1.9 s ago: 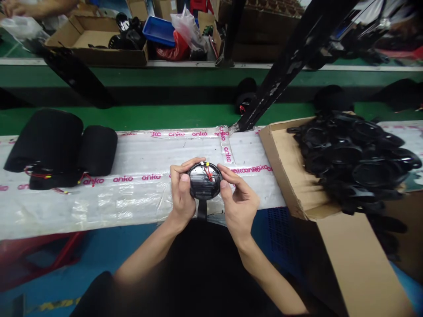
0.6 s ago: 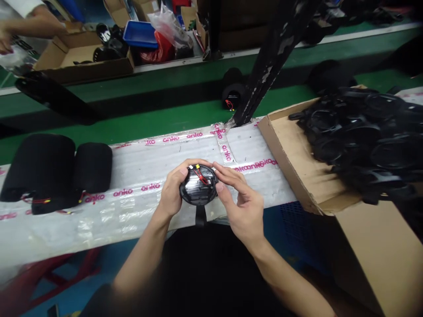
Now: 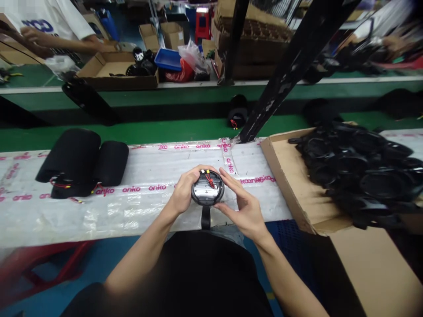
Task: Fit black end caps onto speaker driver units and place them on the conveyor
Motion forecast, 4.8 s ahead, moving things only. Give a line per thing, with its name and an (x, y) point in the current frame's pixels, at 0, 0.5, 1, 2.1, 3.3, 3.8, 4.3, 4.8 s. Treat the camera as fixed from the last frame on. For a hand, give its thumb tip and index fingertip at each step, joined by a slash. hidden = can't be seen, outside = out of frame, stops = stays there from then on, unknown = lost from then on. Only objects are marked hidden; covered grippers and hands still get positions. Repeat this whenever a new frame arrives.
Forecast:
black cylindrical speaker with end cap: (207, 188) (206, 190) (175, 149) (152, 98) stops
black cylindrical speaker unit: (238, 111) (238, 111) (219, 110) (229, 185) (231, 185) (233, 189) (230, 190) (239, 192)
left hand: (201, 170)/(216, 173) (190, 195)/(195, 168) (191, 165)/(175, 142) (231, 204)/(224, 165) (236, 164)/(230, 177) (232, 171)/(230, 178) (234, 173)/(229, 177) (234, 171)/(235, 175)
right hand: (213, 205)/(220, 175) (211, 122)/(225, 100) (218, 122)/(229, 97) (233, 200)/(251, 174) (230, 192)/(240, 170) (247, 176)/(237, 186) (240, 178)/(235, 189) (265, 168)/(259, 179)

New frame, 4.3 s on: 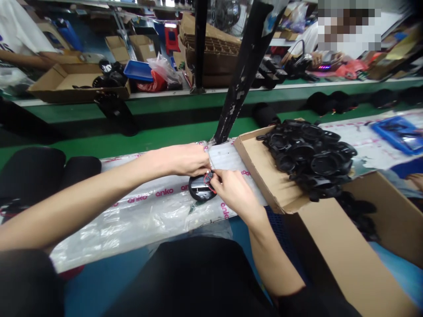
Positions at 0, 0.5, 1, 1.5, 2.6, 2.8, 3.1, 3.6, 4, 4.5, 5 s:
black cylindrical speaker unit: (202, 187) (207, 185) (201, 184) (182, 180) (186, 181) (188, 180) (187, 179) (186, 179) (182, 180) (184, 180) (180, 181)
black end cap with strap: hidden hidden (282, 160) (210, 191) (211, 164) (210, 159) (207, 160) (204, 167) (206, 166) (207, 167) (202, 168)
left hand: (209, 172)/(205, 176) (209, 170)/(210, 174) (211, 201)/(197, 176) (188, 182)/(186, 177) (197, 174)/(193, 171) (199, 173)/(195, 172) (196, 173)/(197, 173) (194, 173)/(195, 171) (194, 181)/(198, 180) (192, 174)/(196, 172) (189, 175)/(187, 173)
right hand: (215, 176)/(212, 187) (234, 164)/(232, 175) (276, 164)/(280, 166) (225, 193)/(218, 192) (223, 160)/(210, 151) (222, 160)/(207, 145) (218, 162)/(203, 146) (207, 172)/(202, 150) (213, 168)/(205, 153) (215, 170)/(207, 154) (207, 175)/(204, 154)

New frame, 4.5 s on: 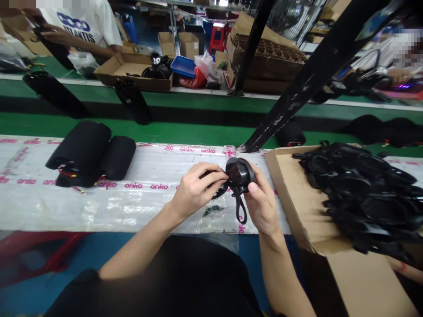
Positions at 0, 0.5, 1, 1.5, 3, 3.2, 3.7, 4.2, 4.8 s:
black end cap with strap: (240, 175) (237, 176) (236, 176) (236, 176) (234, 177) (235, 177) (234, 179) (217, 186) (213, 182)
left hand: (222, 179)/(227, 178) (219, 179)/(217, 176) (223, 179)/(224, 181) (219, 180)/(225, 179) (217, 178)/(219, 179) (218, 178)/(219, 178) (219, 179)/(218, 179) (196, 176)/(206, 170) (204, 174)/(210, 167)
right hand: (249, 181)/(243, 161) (241, 186)/(241, 161) (239, 189)/(242, 162) (243, 186)/(242, 161) (237, 191)/(242, 164) (239, 190)/(244, 164) (238, 192)/(243, 165) (206, 201)/(229, 164) (223, 186)/(230, 172)

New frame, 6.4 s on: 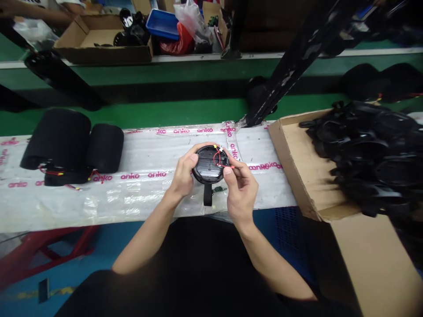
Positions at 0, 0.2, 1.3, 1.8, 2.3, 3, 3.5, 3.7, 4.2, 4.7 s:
black cylindrical speaker unit: (210, 166) (214, 169) (206, 177) (197, 169) (142, 66) (132, 75) stops
black end cap with strap: (210, 165) (209, 165) (207, 166) (206, 162) (150, 61) hidden hidden hidden hidden hidden
black cylindrical speaker unit: (261, 96) (261, 96) (261, 96) (261, 96) (236, 135) (206, 182) (216, 179) (217, 186) stops
left hand: (198, 154)/(215, 145) (191, 156)/(204, 150) (205, 193)/(214, 146) (205, 183)/(203, 145) (168, 85)/(145, 68) (214, 202)/(215, 157) (221, 201)/(208, 156) (218, 210)/(206, 167) (216, 200)/(208, 167) (216, 195)/(209, 167)
right hand: (226, 167)/(225, 155) (226, 167)/(225, 153) (223, 166)/(220, 154) (225, 98)/(226, 84) unknown

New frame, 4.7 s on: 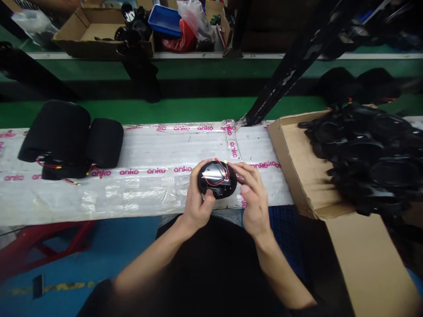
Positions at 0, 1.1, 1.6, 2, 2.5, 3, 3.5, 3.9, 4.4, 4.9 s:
black cylindrical speaker unit: (217, 180) (216, 181) (214, 182) (208, 180) (212, 182) (213, 182) (213, 182) (214, 181) (210, 182) (212, 170)
left hand: (215, 190)/(208, 163) (227, 165)/(215, 167) (222, 170)/(210, 171) (191, 196)/(190, 192) (200, 196)/(206, 198) (203, 201)/(212, 200) (198, 198)/(204, 207) (208, 203)/(209, 201) (217, 213)/(195, 182) (218, 188)/(212, 153)
right hand: (240, 183)/(232, 164) (230, 175)/(224, 183) (226, 172)/(224, 184) (207, 164)/(204, 169) (224, 211)/(217, 205) (220, 203)/(214, 202) (219, 202)/(215, 203) (221, 201)/(216, 201) (219, 181)/(216, 185) (283, 162)/(277, 151)

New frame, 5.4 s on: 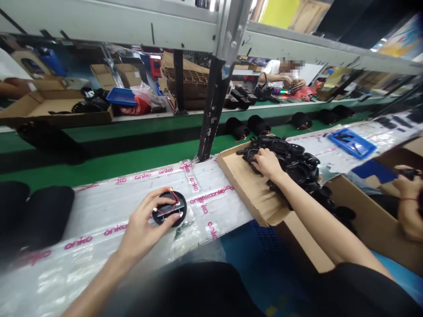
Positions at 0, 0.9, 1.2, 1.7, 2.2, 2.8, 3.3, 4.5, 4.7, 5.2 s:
black end cap with strap: (253, 157) (206, 219) (199, 209) (197, 193) (193, 196) (191, 197) (186, 199) (167, 204) (167, 204) (161, 208)
left hand: (175, 211)/(172, 202) (153, 210)/(150, 215) (167, 198)/(167, 197) (181, 196)/(178, 193) (179, 196)/(178, 197) (170, 199)/(171, 202) (171, 202)/(176, 197) (153, 192)/(167, 187) (149, 198)/(162, 192) (145, 215)/(149, 202)
right hand: (253, 161)/(253, 161) (217, 231)/(193, 220) (199, 213)/(193, 192) (208, 181)/(191, 172) (205, 187)/(186, 175) (202, 184)/(182, 179) (186, 214)/(183, 179) (177, 203)/(180, 184) (180, 204)/(183, 189) (177, 202)/(174, 193)

